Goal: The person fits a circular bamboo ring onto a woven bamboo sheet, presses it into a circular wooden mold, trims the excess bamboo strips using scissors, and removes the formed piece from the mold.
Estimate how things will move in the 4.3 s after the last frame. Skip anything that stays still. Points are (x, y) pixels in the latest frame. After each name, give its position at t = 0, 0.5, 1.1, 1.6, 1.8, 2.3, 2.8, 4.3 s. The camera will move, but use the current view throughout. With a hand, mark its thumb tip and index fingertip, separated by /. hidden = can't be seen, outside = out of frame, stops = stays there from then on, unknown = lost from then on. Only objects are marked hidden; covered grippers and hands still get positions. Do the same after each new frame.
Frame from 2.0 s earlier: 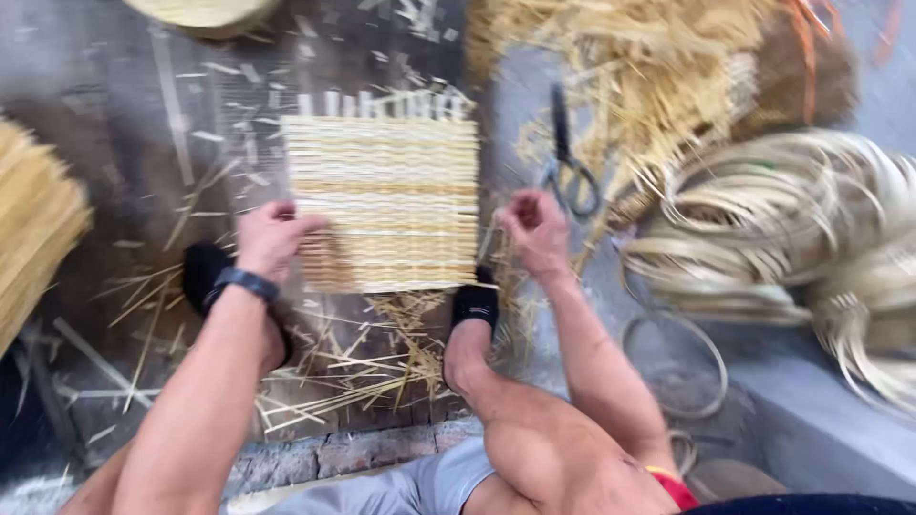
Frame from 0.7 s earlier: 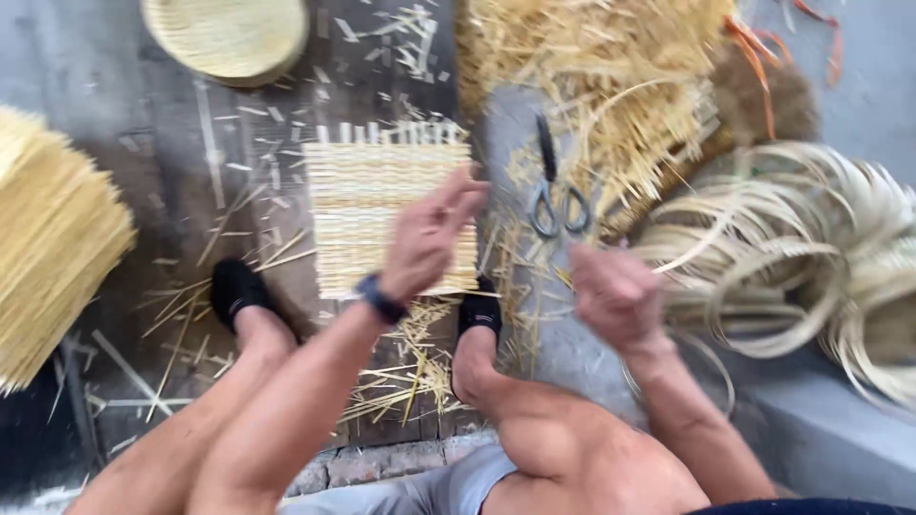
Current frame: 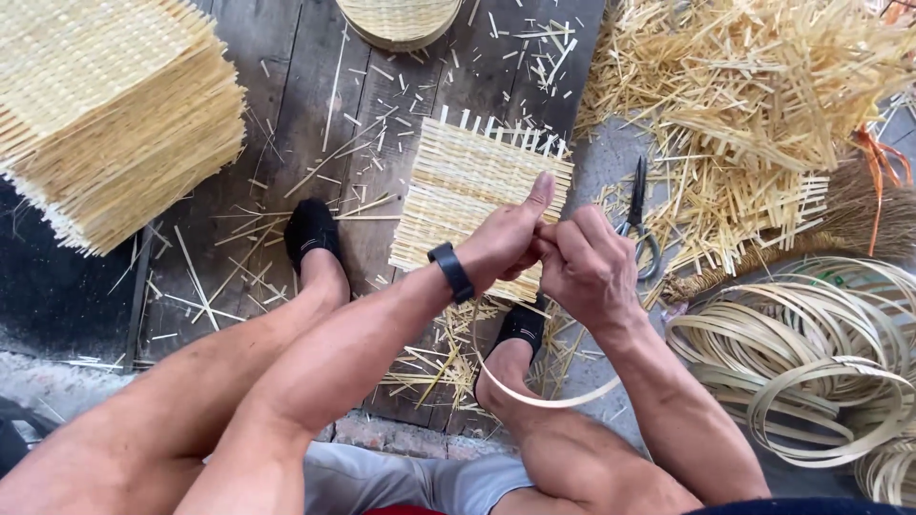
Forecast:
woven bamboo sheet: (472, 197) (472, 197) (472, 197) (472, 197) (472, 197) (472, 197) (472, 197) (514, 206)
bamboo ring: (551, 322) (547, 211) (510, 180) (493, 202) (487, 210) (487, 205) (494, 214) (503, 217)
left hand: (545, 176)/(535, 246) (465, 146)/(478, 168) (422, 119)/(433, 153) (432, 176)/(430, 173) (428, 189)/(422, 184) (427, 188)/(421, 178) (436, 199)/(430, 185) (522, 148)/(519, 154)
right hand: (545, 240)/(549, 237) (663, 183)/(626, 196) (624, 171)/(603, 204) (557, 213)/(561, 207) (549, 216)/(555, 204) (546, 216)/(552, 204) (554, 223)/(564, 214) (539, 170)/(539, 157)

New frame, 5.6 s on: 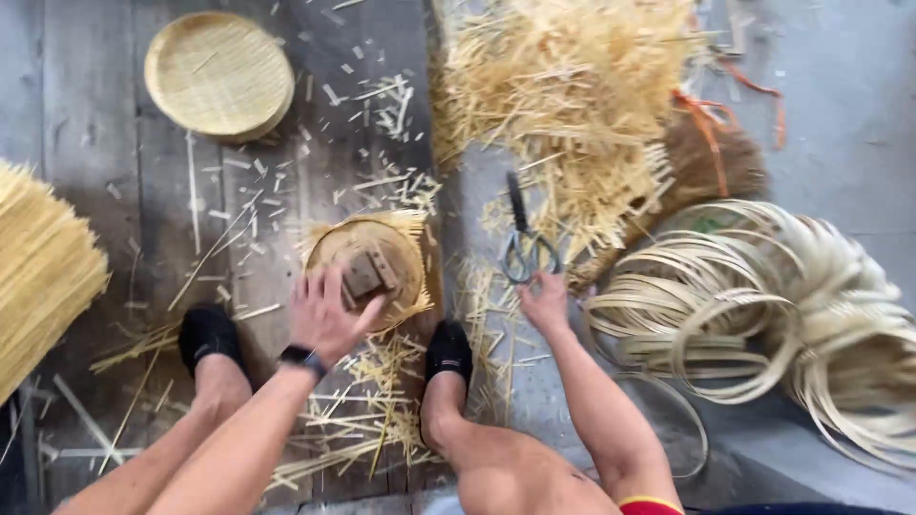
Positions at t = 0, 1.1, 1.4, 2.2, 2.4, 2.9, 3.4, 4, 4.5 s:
woven bamboo sheet: (369, 272) (356, 280) (366, 280) (372, 293) (372, 294) (374, 301) (375, 295) (369, 283) (373, 291)
bamboo ring: (368, 273) (355, 281) (367, 281) (373, 295) (373, 296) (375, 302) (377, 297) (371, 285) (375, 293)
round wooden mold: (368, 272) (359, 280) (372, 285) (377, 292) (376, 293) (379, 302) (380, 298) (373, 286) (375, 293)
metal scissors: (525, 236) (474, 252) (473, 282) (455, 288) (436, 275) (435, 276) (449, 280) (452, 268) (450, 271)
left hand: (379, 306)/(346, 264) (394, 314)/(367, 229) (402, 286)/(382, 206) (403, 312)/(368, 258) (404, 312)/(371, 257) (390, 333)/(399, 269) (389, 319)/(367, 256) (412, 312)/(387, 257) (389, 325)/(408, 288)
right hand: (520, 280)/(536, 270) (452, 286)/(462, 284) (459, 313)/(472, 313) (474, 298)/(484, 292) (455, 285)/(474, 275) (457, 293)/(469, 277) (466, 285)/(479, 275) (466, 280)/(482, 268) (462, 285)/(484, 270)

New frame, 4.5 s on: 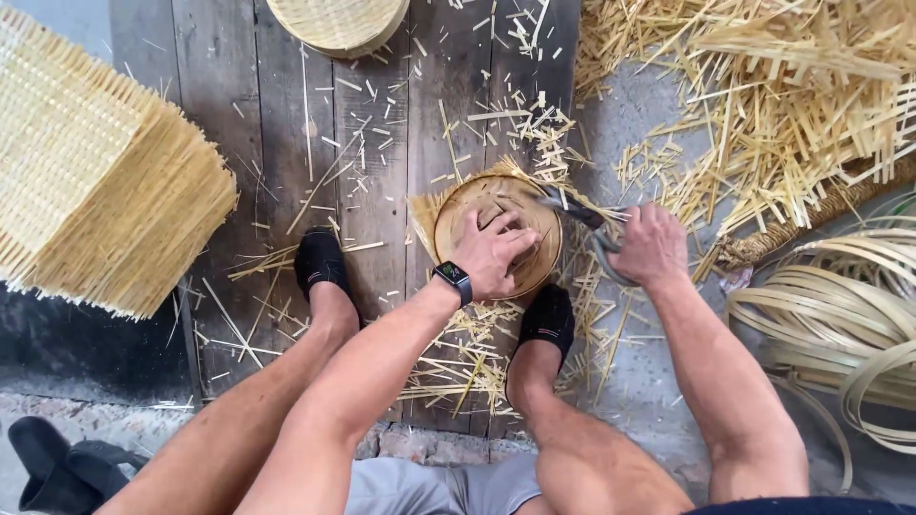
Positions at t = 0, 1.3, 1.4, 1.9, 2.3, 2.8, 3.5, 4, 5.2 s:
woven bamboo sheet: (495, 236) (499, 234) (501, 238) (500, 236) (498, 236) (491, 241) (499, 247) (515, 249) (513, 238)
bamboo ring: (497, 236) (499, 236) (501, 238) (500, 236) (498, 236) (491, 241) (499, 247) (515, 249) (513, 238)
round wooden mold: (497, 236) (500, 234) (502, 238) (501, 236) (498, 236) (493, 241) (500, 247) (514, 252) (512, 235)
metal scissors: (590, 220) (599, 233) (596, 236) (590, 232) (597, 233) (584, 222) (666, 225) (681, 215) (681, 215)
left hand: (507, 273)/(536, 237) (537, 249)/(482, 189) (543, 243)/(492, 195) (535, 257)/(516, 189) (524, 269)/(532, 203) (505, 288)/(535, 244) (527, 247)/(507, 201) (527, 186)/(517, 185) (472, 275)/(474, 268)
right hand: (601, 238)/(634, 223) (618, 241)/(631, 228) (601, 246)/(630, 229) (606, 243)/(629, 224) (619, 247)/(634, 220) (609, 251)/(626, 224) (650, 272)/(698, 257) (566, 235)/(573, 238) (555, 268)/(551, 269)

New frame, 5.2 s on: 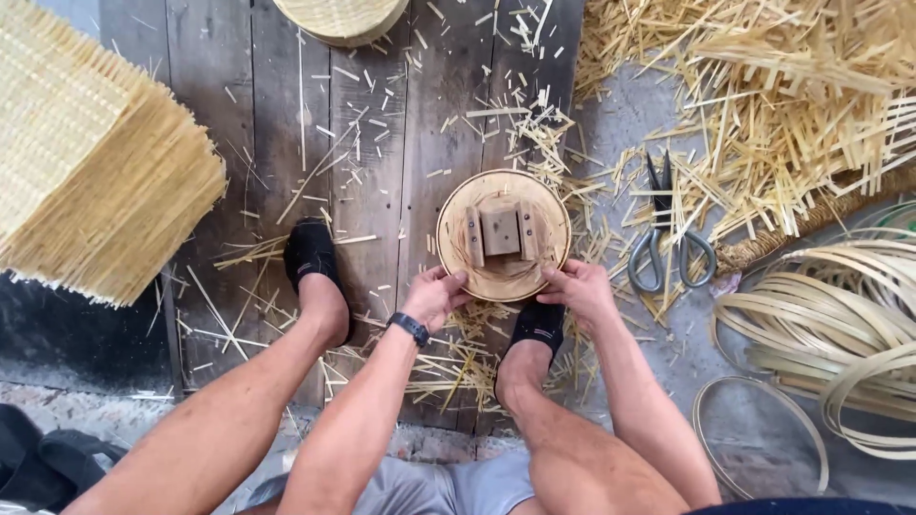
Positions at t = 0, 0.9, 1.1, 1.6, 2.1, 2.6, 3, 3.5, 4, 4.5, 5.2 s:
woven bamboo sheet: (504, 236) (490, 216) (460, 223) (444, 194) outside outside stops
bamboo ring: (504, 236) (490, 216) (460, 223) (444, 194) outside outside stops
round wooden mold: (502, 233) (550, 255) (620, 245) (622, 267) (629, 268) (631, 267) (525, 217) (482, 219) (482, 219) hidden hidden
woven bamboo sheet: (50, 114) (50, 114) (50, 114) (50, 114) (50, 114) (50, 114) (50, 114) (58, 154) outside (489, 191) (495, 203)
left hand: (461, 272)/(463, 266) (455, 221)/(466, 201) (409, 180)/(419, 187) (475, 264)/(486, 236) (340, 36)/(354, 16) (349, 35)/(351, 2) (466, 180)/(476, 179) (164, 163)/(102, 118) (5, 141)/(19, 154) (445, 236)/(420, 203) (415, 188)/(390, 162)
right hand: (544, 267)/(540, 268) (598, 247)/(557, 228) (641, 253)/(651, 232) (601, 277)/(658, 244) (605, 281)/(659, 248) (614, 277)/(674, 243) (612, 218)/(588, 212) (569, 252)/(560, 247) (587, 237)/(570, 235) (557, 228)/(565, 215) (909, 347)/outside

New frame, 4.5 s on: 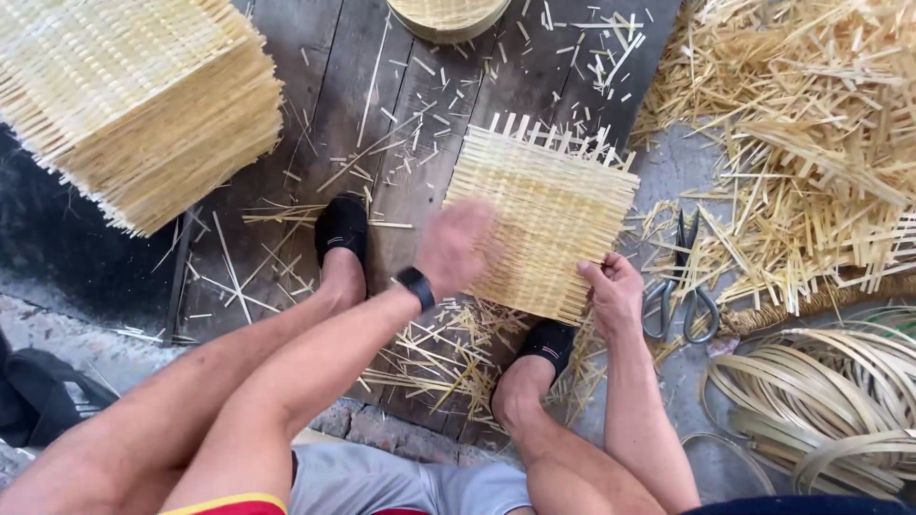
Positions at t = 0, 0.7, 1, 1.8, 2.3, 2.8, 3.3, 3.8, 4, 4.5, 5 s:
bamboo ring: hidden outside outside (742, 280) (604, 458) (608, 214) (560, 271) (545, 212) (536, 222) stops
left hand: (486, 253)/(475, 218) (462, 204)/(441, 176) (432, 178)/(413, 157) (715, 320)/(733, 309) (606, 217)/(563, 303) (481, 133)/(514, 158) (512, 144)/(494, 176) (485, 177)/(481, 169) (479, 204)/(476, 195) (476, 199)/(476, 184) (471, 204)/(469, 191)
right hand: (582, 269)/(589, 259) (857, 424)/(907, 449) outside (712, 366)/(763, 351) (578, 317)/(594, 314) (817, 225)/(745, 220) (684, 220)/(655, 255) (614, 230)/(620, 221) (601, 235)/(608, 227) (600, 232)/(609, 226) (599, 228)/(609, 224)

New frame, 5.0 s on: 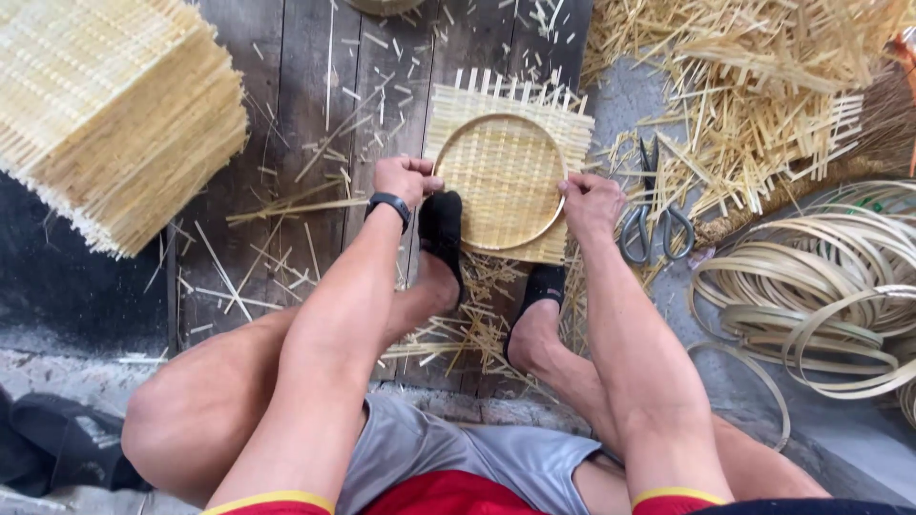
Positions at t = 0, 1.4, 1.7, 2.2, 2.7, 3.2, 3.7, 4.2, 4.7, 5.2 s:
round wooden mold: hidden hidden hidden hidden (493, 190) (495, 177) (500, 187) (503, 194) (511, 202) (514, 190)
metal scissors: (653, 207) (653, 207) (653, 207) (653, 207) (653, 207) (672, 204) (574, 205) (608, 248) (585, 213) (594, 211)
woven bamboo sheet: (504, 172) (534, 146) (510, 165) (501, 179) (504, 190) (516, 160) (515, 171) (516, 178) (528, 185) (533, 173)
bamboo ring: (499, 182) (519, 173) (503, 188) (495, 191) (491, 195) (493, 181) (496, 189) (501, 196) (510, 203) (513, 191)
left hand: (437, 183)/(432, 171) (517, 91)/(521, 99) (514, 104)/(516, 113) (511, 145)/(502, 130) (463, 262)/(478, 251) (519, 201)/(471, 142) (516, 212)/(490, 144) (517, 224)/(506, 153) (523, 233)/(526, 163) (532, 232)/(519, 155)
right hand: (563, 183)/(571, 177) (476, 221)/(479, 170) (537, 118)/(536, 117) (634, 129)/(618, 134) (648, 268)/(666, 256) (637, 244)/(638, 239) (552, 228)/(557, 240) (591, 259)/(597, 261) (589, 237)/(603, 228) (597, 238)/(611, 225)

